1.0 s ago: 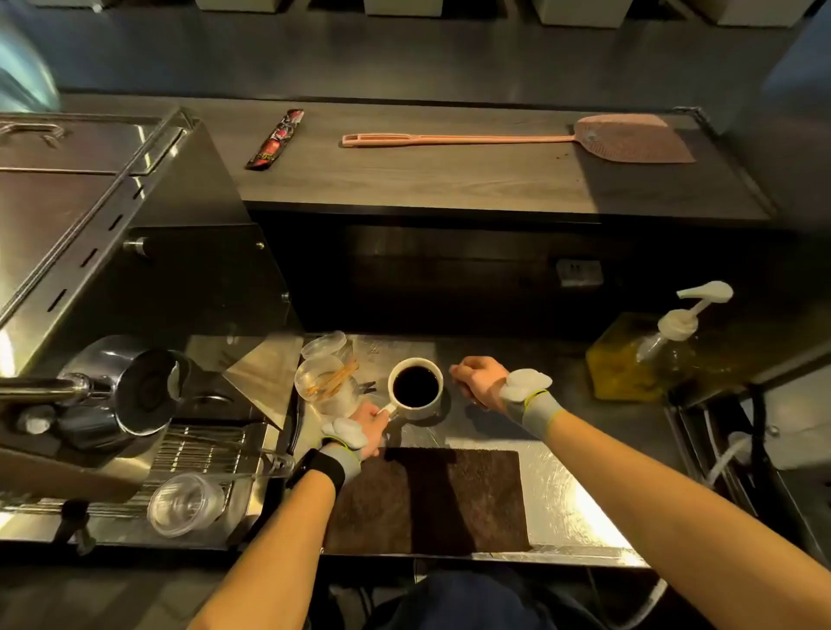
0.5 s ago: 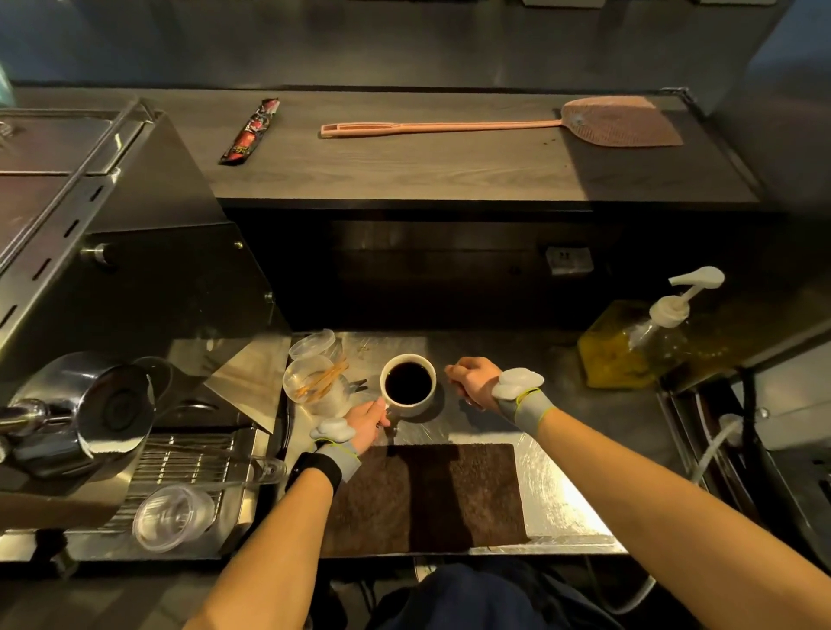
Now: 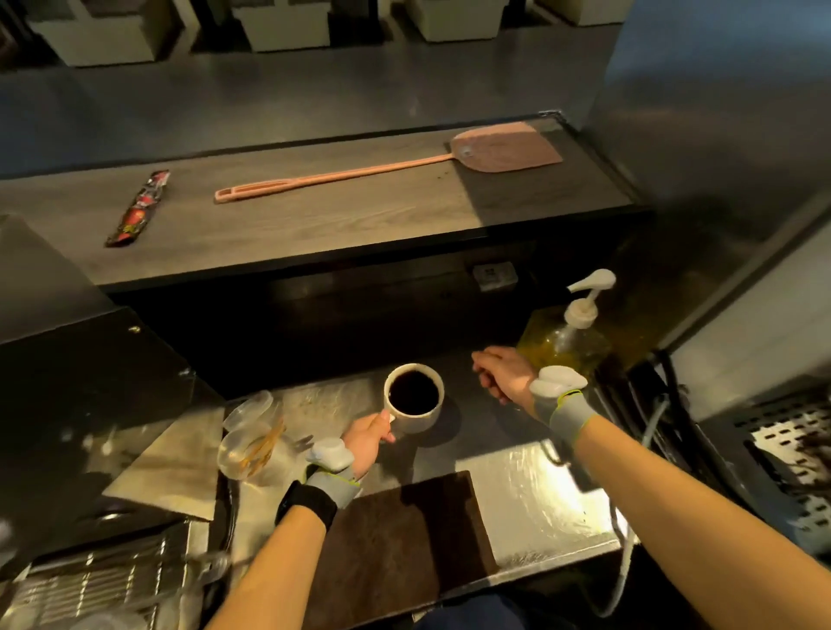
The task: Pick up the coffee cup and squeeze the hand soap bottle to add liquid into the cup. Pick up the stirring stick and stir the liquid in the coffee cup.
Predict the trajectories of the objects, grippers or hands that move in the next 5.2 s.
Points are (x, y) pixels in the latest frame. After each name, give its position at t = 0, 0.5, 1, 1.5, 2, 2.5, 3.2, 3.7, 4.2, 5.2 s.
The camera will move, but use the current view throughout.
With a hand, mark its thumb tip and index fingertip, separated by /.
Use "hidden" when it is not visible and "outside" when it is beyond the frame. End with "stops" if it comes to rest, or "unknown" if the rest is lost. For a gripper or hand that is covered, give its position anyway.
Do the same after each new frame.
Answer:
white coffee mug: (413, 397) (521, 324) (554, 315) (549, 320) (490, 345) (382, 430) (354, 444) stops
wooden stirring stick: hidden hidden hidden hidden hidden hidden hidden (262, 443) (278, 423) (354, 411)
left hand: (384, 409)/(399, 431) (482, 320)/(486, 354) (516, 314)/(525, 347) (510, 319)/(518, 355) (449, 349)/(454, 383) (352, 443)/(365, 471) (321, 479)/(341, 491) (320, 480)/(338, 498) (324, 481)/(330, 508) (342, 451)/(349, 475)
right hand: (475, 353)/(479, 370) (603, 265)/(594, 306) (597, 265)/(597, 309) (592, 274)/(593, 316) (554, 300)/(559, 335) (384, 344)/(399, 360) (289, 434)/(299, 422) (282, 429)/(299, 420) (289, 403)/(306, 404) (355, 383)/(362, 382)

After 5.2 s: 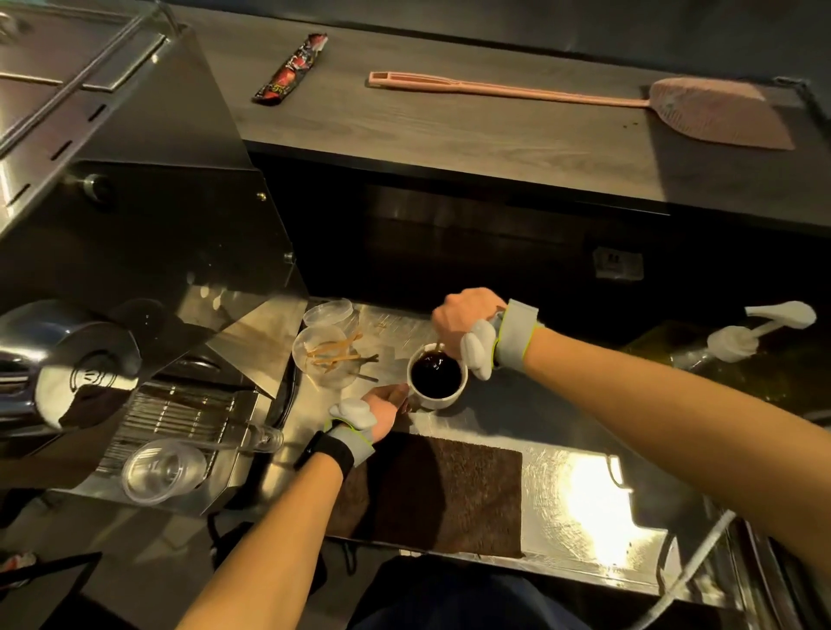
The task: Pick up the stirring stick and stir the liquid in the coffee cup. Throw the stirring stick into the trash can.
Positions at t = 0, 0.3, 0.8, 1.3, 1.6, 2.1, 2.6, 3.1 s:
wooden stirring stick: (439, 353) (445, 375) (461, 366) (458, 357) (432, 358) (446, 372) (308, 496) outside
left hand: (404, 384)/(401, 407) (407, 387)/(408, 414) (411, 382)/(416, 404) (409, 384)/(413, 409) (406, 394)/(406, 398) (372, 422)/(381, 427) (204, 572)/(223, 598) outside
right hand: (450, 326)/(456, 327) (454, 362)/(463, 359) (464, 372)/(464, 359) (464, 340)/(466, 327) (442, 348)/(450, 345) (459, 354)/(469, 358) (305, 492)/(324, 478) outside

